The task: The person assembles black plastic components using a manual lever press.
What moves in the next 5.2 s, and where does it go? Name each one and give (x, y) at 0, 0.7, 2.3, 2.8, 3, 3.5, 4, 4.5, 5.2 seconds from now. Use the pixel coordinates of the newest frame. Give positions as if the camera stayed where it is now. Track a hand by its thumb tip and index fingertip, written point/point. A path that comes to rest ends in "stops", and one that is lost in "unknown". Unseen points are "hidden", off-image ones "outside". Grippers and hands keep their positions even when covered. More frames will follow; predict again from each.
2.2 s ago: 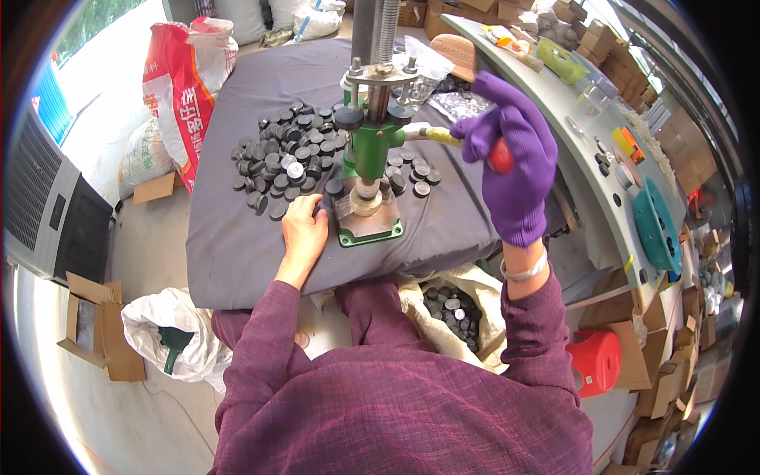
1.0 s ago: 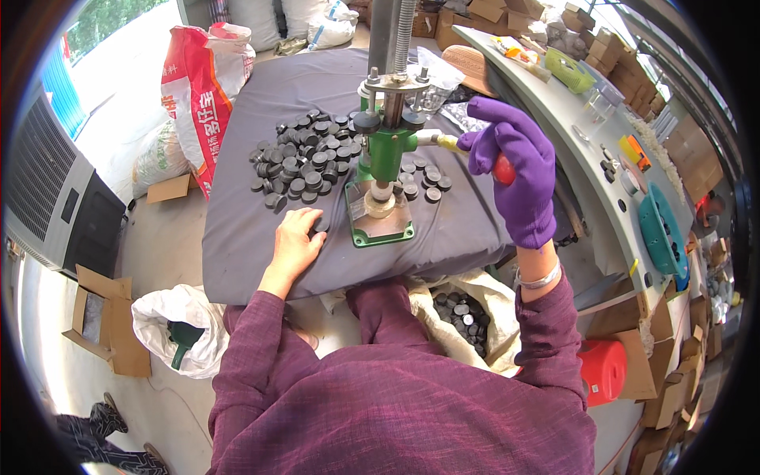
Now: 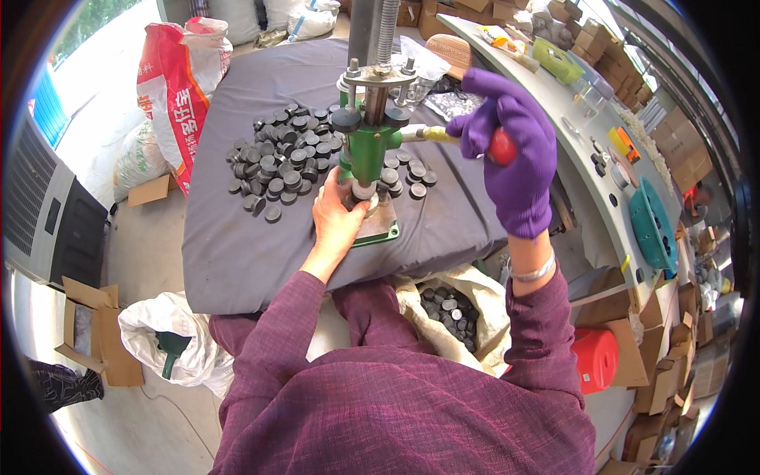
press lever with red knob: (454, 135) (448, 160) (445, 175) (449, 132) (445, 130) (450, 137) (435, 178) (445, 146) (450, 137)
round black plastic cap: hidden hidden hidden (282, 223) (286, 223) (352, 200) (335, 193) hidden hidden
left hand: (365, 205)/(338, 168) (282, 224)/(280, 210) (265, 209)/(256, 192) (284, 231)/(277, 214) (294, 229)/(283, 202) (360, 206)/(335, 167) (334, 209)/(323, 175) (292, 196)/(294, 178) (351, 219)/(333, 177)
right hand: (512, 105)/(468, 81) (489, 173)/(459, 148) (475, 214)/(451, 198) (508, 82)/(459, 64) (506, 79)/(455, 58) (512, 99)/(466, 78) (457, 243)/(441, 230) (499, 135)/(457, 114) (514, 102)/(464, 79)

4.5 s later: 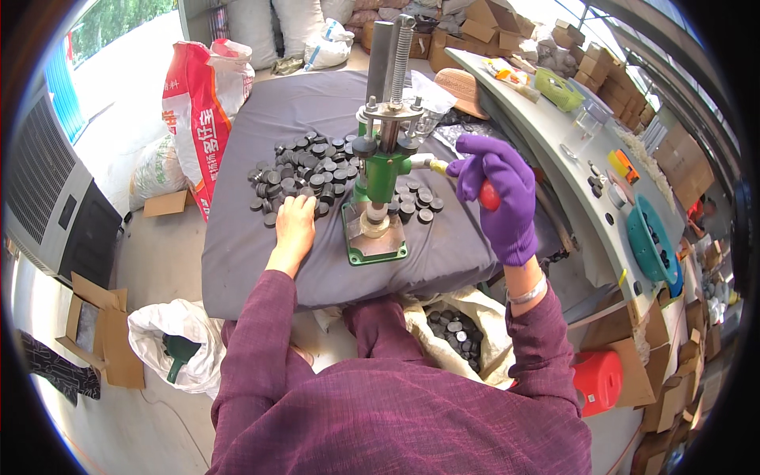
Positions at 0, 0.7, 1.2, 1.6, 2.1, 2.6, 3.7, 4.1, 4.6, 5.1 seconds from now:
press lever with red knob: (449, 170) (453, 161) (453, 161) (445, 195) (449, 183) (438, 157) (441, 195) (449, 159) (450, 159) (451, 153)
round black plastic cap: hidden (361, 226) (365, 217) (352, 210) hidden hidden hidden hidden hidden hidden
round black plastic cap: hidden hidden hidden hidden hidden hidden hidden hidden (301, 228) (345, 225)
left hand: (310, 215)/(313, 199) (365, 238)/(351, 199) (384, 225)/(352, 188) (352, 227)/(341, 195) (328, 234)/(328, 227) (326, 235)/(318, 217) (334, 220)/(329, 194) (291, 236)/(282, 218) (302, 236)/(296, 222) (351, 235)/(337, 202)
right hand: (494, 159)/(459, 142) (505, 130)/(465, 113) (505, 135)/(464, 116) (463, 253)/(449, 241) (501, 182)/(473, 162) (487, 131)/(452, 116) (463, 251)/(445, 243) (492, 136)/(461, 122) (490, 121)/(456, 111) (497, 109)/(457, 102)

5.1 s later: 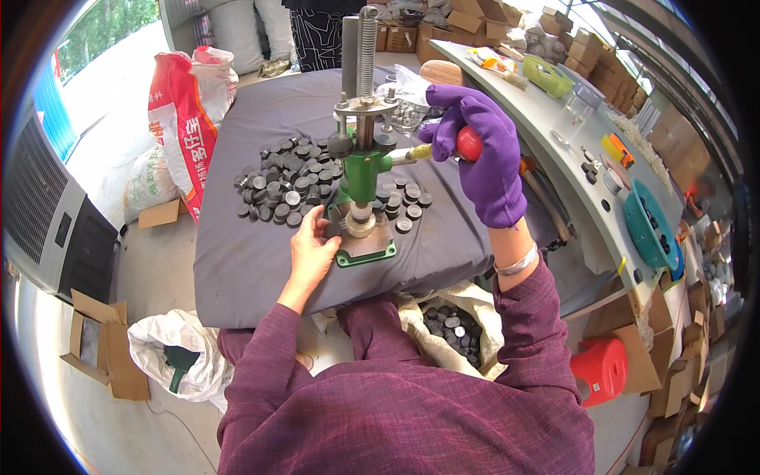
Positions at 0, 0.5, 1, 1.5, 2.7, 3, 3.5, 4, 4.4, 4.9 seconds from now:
press lever with red knob: (427, 151) (429, 164) (426, 200) (424, 160) (425, 153) (427, 157) (430, 188) (426, 194) (427, 185) (424, 136)
round black plastic cap: (331, 229) (352, 226) (335, 212) hidden hidden hidden hidden hidden hidden hidden
round black plastic cap: hidden hidden hidden hidden (334, 226) (351, 227) hidden hidden hidden hidden
left hand: (338, 239)/(322, 206) (364, 231)/(335, 196) (331, 225)/(323, 199) (303, 242)/(303, 228) (334, 237)/(319, 208) (358, 236)/(335, 201) (365, 226)/(336, 191) (355, 242)/(336, 211) (358, 243)/(342, 214) unknown
right hand: (474, 100)/(431, 95) (478, 140)/(438, 127) (444, 256)/(427, 247) (467, 137)/(433, 129) (475, 107)/(431, 98) (481, 111)/(436, 104) (457, 228)/(431, 222) (447, 244)/(429, 236) (456, 216)/(433, 205) (480, 69)/(432, 69)

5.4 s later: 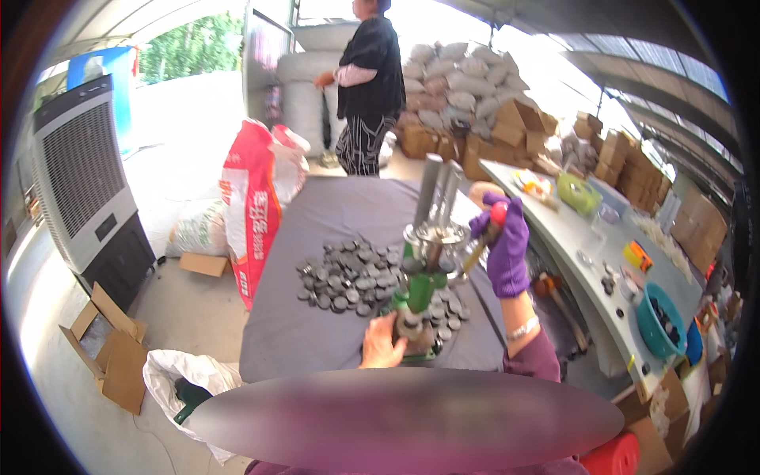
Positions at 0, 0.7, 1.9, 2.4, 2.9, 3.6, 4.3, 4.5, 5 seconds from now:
left hand: (405, 341)/(395, 315) (405, 336)/(397, 313) (393, 329)/(381, 311) (385, 325)/(377, 308) (388, 329)/(381, 310) (384, 323)/(377, 307) (398, 311)/(392, 305) (394, 310)/(389, 308) (400, 332)/(395, 328)
right hand: (519, 204)/(487, 203) (505, 239)/(499, 224) (422, 323)/(420, 303) (428, 312)/(431, 308) (434, 309)/(436, 298) (421, 308)/(420, 298) (434, 320)/(435, 313) (434, 320)/(436, 311) (421, 340)/(424, 323)

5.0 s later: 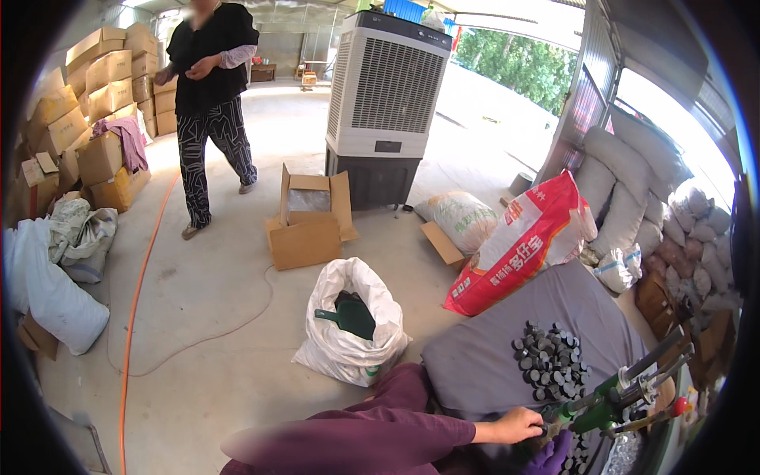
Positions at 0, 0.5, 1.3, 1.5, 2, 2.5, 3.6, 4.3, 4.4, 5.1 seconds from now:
round black plastic cap: hidden hidden hidden hidden hidden hidden hidden (519, 387) (519, 387) (546, 428)
left hand: (539, 432)/(538, 426) (532, 440)/(531, 437) (513, 435)/(515, 434) (512, 436)/(514, 435) (509, 438)/(513, 438) (512, 435)/(514, 433) (527, 388)/(546, 385) (513, 394)/(513, 380) (512, 392)/(511, 379) (539, 437)/(547, 423)
right hand: (538, 450)/(553, 441) (536, 441)/(535, 432) (580, 447)/(585, 445) (575, 436)/(585, 430) (570, 426)/(573, 426) (572, 449)/(583, 441) (542, 460)/(554, 456) (549, 464)/(559, 460) (549, 463)/(560, 459) (695, 400)/(699, 381)

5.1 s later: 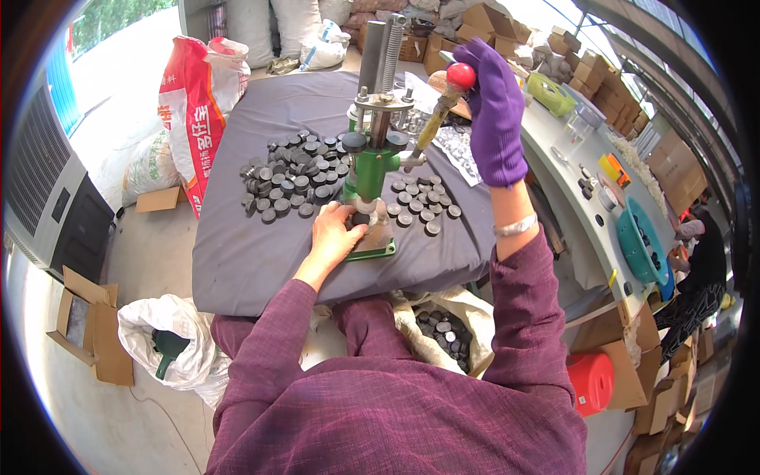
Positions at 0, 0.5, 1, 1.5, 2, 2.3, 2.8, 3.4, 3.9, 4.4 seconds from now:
press lever with red knob: (436, 121) (440, 145) (427, 194) (439, 150) (429, 186) (429, 196) (434, 157) (427, 190) (414, 167) (430, 151)
round black plastic cap: (359, 218) (356, 216) (342, 212) hidden hidden hidden hidden hidden hidden hidden
round black plastic cap: hidden hidden hidden hidden (308, 215) (341, 223) (358, 218) (342, 213) hidden hidden
left hand: (364, 230)/(354, 214) (371, 228)/(360, 207) (341, 223)/(337, 210) (314, 217)/(305, 204) (313, 223)/(299, 213) (344, 233)/(334, 218) (369, 228)/(358, 210) (351, 226)/(341, 202) (276, 227)/(264, 217) (267, 228)/(257, 215)
right hand: (491, 58)/(474, 42) (478, 95)/(459, 74) (448, 254)/(438, 240) (485, 105)/(460, 85) (468, 223)/(455, 198) (450, 244)/(436, 221) (492, 126)/(459, 101) (451, 251)/(439, 239) (464, 152)/(440, 136) (437, 114)/(419, 110)

